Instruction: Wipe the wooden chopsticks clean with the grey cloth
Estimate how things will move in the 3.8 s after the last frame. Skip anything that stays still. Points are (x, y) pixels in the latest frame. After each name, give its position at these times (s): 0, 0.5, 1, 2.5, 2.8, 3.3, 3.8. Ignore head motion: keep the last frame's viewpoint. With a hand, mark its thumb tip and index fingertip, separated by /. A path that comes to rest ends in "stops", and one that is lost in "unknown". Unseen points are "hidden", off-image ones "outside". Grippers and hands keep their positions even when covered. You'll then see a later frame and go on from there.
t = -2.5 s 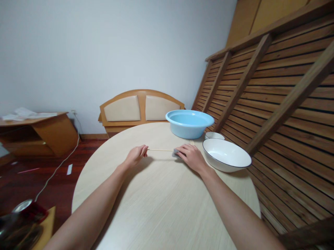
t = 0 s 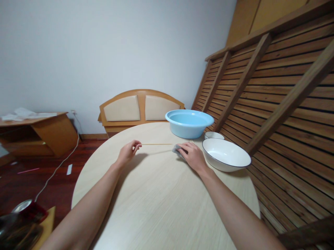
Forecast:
wooden chopstick: (158, 144) (160, 148) (163, 153) (153, 139) (162, 136) (177, 144) (182, 145)
grey cloth: (177, 149) (164, 156) (168, 154) (172, 171) (170, 184) (171, 180) (171, 180)
left hand: (142, 144)/(141, 145) (160, 155)/(159, 155) (158, 155)/(157, 155) (140, 141)/(139, 143) (150, 142)/(148, 146) (166, 154)/(163, 158) (162, 158)/(162, 157)
right hand: (179, 148)/(176, 146) (165, 157)/(162, 152) (170, 155)/(167, 153) (167, 165)/(165, 161) (158, 178)/(157, 173) (170, 149)/(170, 151) (183, 150)/(181, 150)

